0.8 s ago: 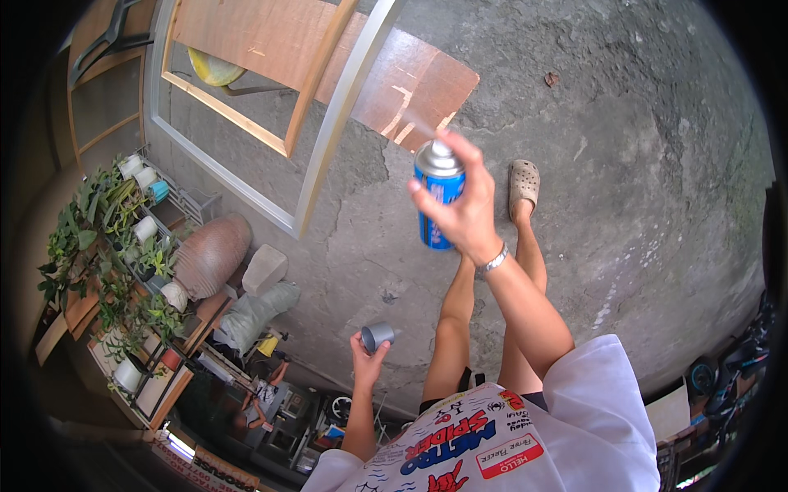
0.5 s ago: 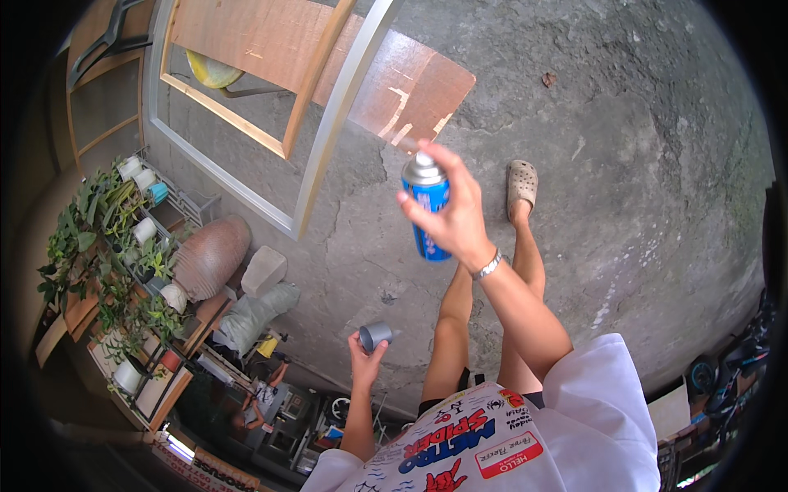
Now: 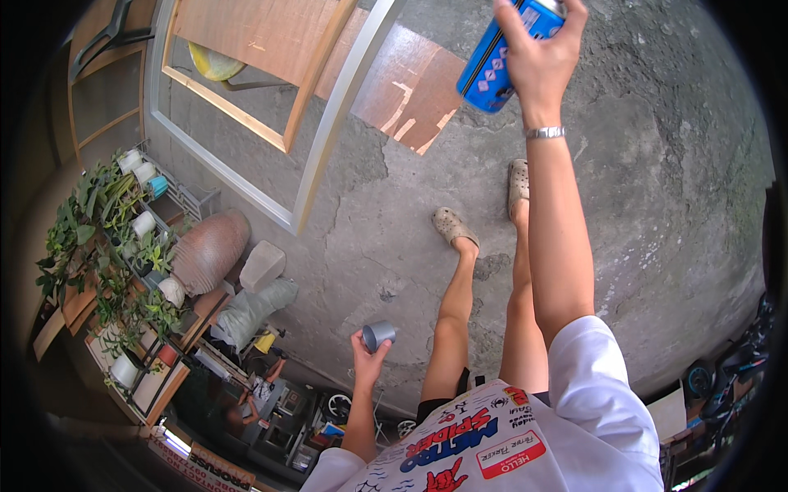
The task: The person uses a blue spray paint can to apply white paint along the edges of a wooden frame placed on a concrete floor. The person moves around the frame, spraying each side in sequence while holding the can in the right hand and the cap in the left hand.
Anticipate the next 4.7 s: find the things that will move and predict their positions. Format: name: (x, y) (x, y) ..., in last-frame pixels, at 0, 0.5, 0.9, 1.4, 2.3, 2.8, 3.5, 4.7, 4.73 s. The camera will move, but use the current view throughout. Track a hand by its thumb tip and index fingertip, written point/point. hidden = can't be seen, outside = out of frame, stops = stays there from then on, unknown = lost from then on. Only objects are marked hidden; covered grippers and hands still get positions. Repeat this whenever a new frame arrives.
blue spray paint can: (505, 55) (432, 206) (520, 47) (422, 278) (578, 315) (512, 369) (652, 362) (500, 486) (486, 491)
gray spray can cap: (379, 335) (376, 332) (380, 334) (382, 335) (366, 317) (398, 325) (390, 362) (378, 386) (378, 387)
left hand: (388, 341)/(367, 329) (386, 339)/(364, 325) (389, 340)/(367, 327) (392, 341)/(371, 329) (377, 326)/(357, 315) (409, 332)/(388, 320) (409, 370)/(381, 358) (383, 386)/(379, 381) (381, 387)/(378, 382)
right hand: (493, 15)/outside (407, 191)/(432, 139) (525, 10)/outside (402, 267)/(409, 221) (598, 315)/(614, 289) (557, 349)/(584, 314) (672, 372)/(691, 339) outside outside

